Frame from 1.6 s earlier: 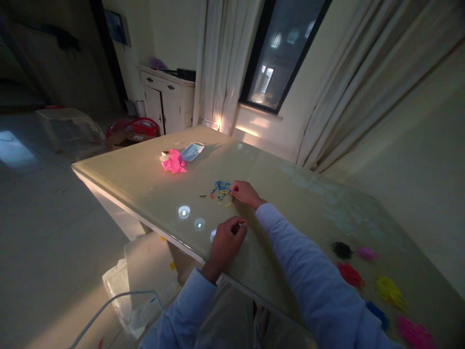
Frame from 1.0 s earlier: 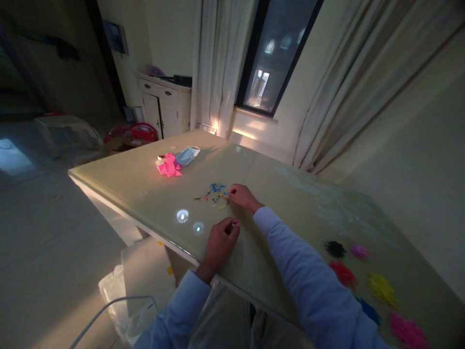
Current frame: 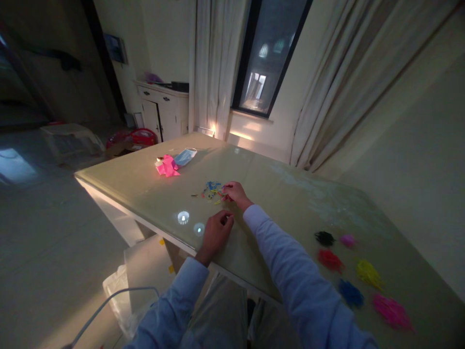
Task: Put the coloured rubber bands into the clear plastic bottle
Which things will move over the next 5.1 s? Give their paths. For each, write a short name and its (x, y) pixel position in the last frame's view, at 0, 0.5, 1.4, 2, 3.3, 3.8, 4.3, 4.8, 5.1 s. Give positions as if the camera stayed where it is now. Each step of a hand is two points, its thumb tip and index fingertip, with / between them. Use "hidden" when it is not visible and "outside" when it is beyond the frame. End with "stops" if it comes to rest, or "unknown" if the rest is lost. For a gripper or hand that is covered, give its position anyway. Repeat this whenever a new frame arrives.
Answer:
blue rubber band: hidden hidden (250, 203) (307, 254) (357, 294) hidden hidden hidden hidden
left hand: (232, 216)/(234, 218) (232, 216)/(233, 218) (231, 216)/(231, 218) (233, 219)/(229, 219) (235, 230)/(225, 227) (234, 231)/(228, 229) (220, 208)/(217, 203) (208, 186)/(209, 183) (211, 186)/(213, 187)
right hand: (223, 191)/(220, 189) (227, 186)/(225, 188) (247, 201)/(247, 204) (309, 258)/(300, 252) (366, 299)/(355, 291) (341, 292)/(333, 282) (290, 257)/(284, 254) (290, 260)/(287, 255) (290, 261)/(289, 256)

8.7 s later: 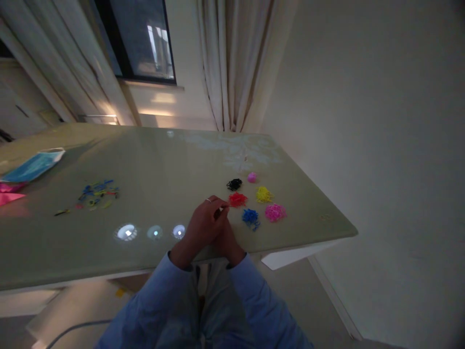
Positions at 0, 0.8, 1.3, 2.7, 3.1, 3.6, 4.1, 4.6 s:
blue rubber band: hidden hidden hidden (146, 179) (204, 180) (255, 197) (255, 223) hidden
left hand: (227, 209)/(231, 208) (141, 218)/(147, 216) (141, 217)/(150, 214) (138, 217)/(147, 216) (144, 221)/(149, 219) (144, 223)/(145, 220) (151, 224)/(150, 224) (152, 223)/(154, 222)
right hand: (200, 224)/(194, 218) (150, 198)/(151, 192) (128, 187)/(124, 188) (145, 187)/(153, 187) (203, 189)/(208, 188) (256, 201)/(257, 200) (260, 218)/(257, 218) (231, 222)/(228, 223)

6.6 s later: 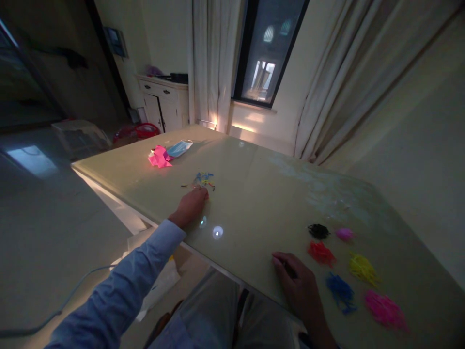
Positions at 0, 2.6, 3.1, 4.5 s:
left hand: (205, 197)/(207, 200) (328, 244)/(332, 243) (237, 223)/(240, 223) (235, 216)/(240, 217)

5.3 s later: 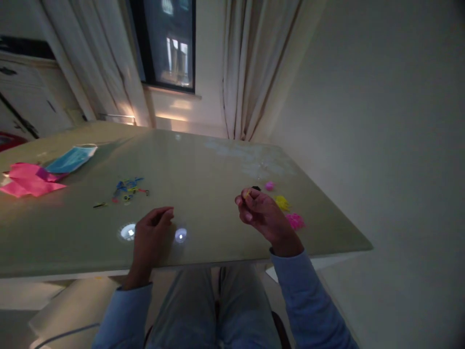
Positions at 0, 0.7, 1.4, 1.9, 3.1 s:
yellow rubber band: (248, 195) (290, 201) hidden hidden hidden
left hand: (172, 211)/(172, 209) (174, 212)/(173, 211) (177, 213)/(174, 213) (176, 211)/(175, 211) (125, 201)/(131, 197)
right hand: (246, 197)/(246, 202) (293, 201)/(289, 203) (291, 200)/(283, 197) (219, 230)/(213, 230) (214, 223)/(216, 224)

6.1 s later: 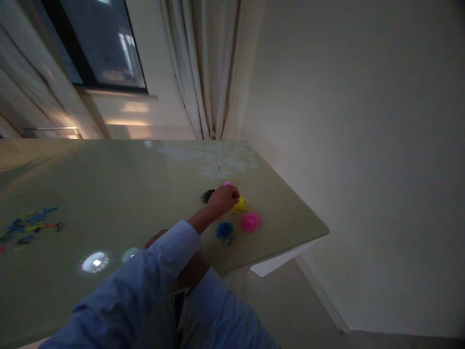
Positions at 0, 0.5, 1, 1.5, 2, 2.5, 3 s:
left hand: (237, 200)/(239, 200) (234, 198)/(236, 198) (180, 198)/(184, 195) (69, 257)/(83, 250) (75, 260)/(90, 251) (72, 259)/(87, 248) (72, 259)/(85, 248)

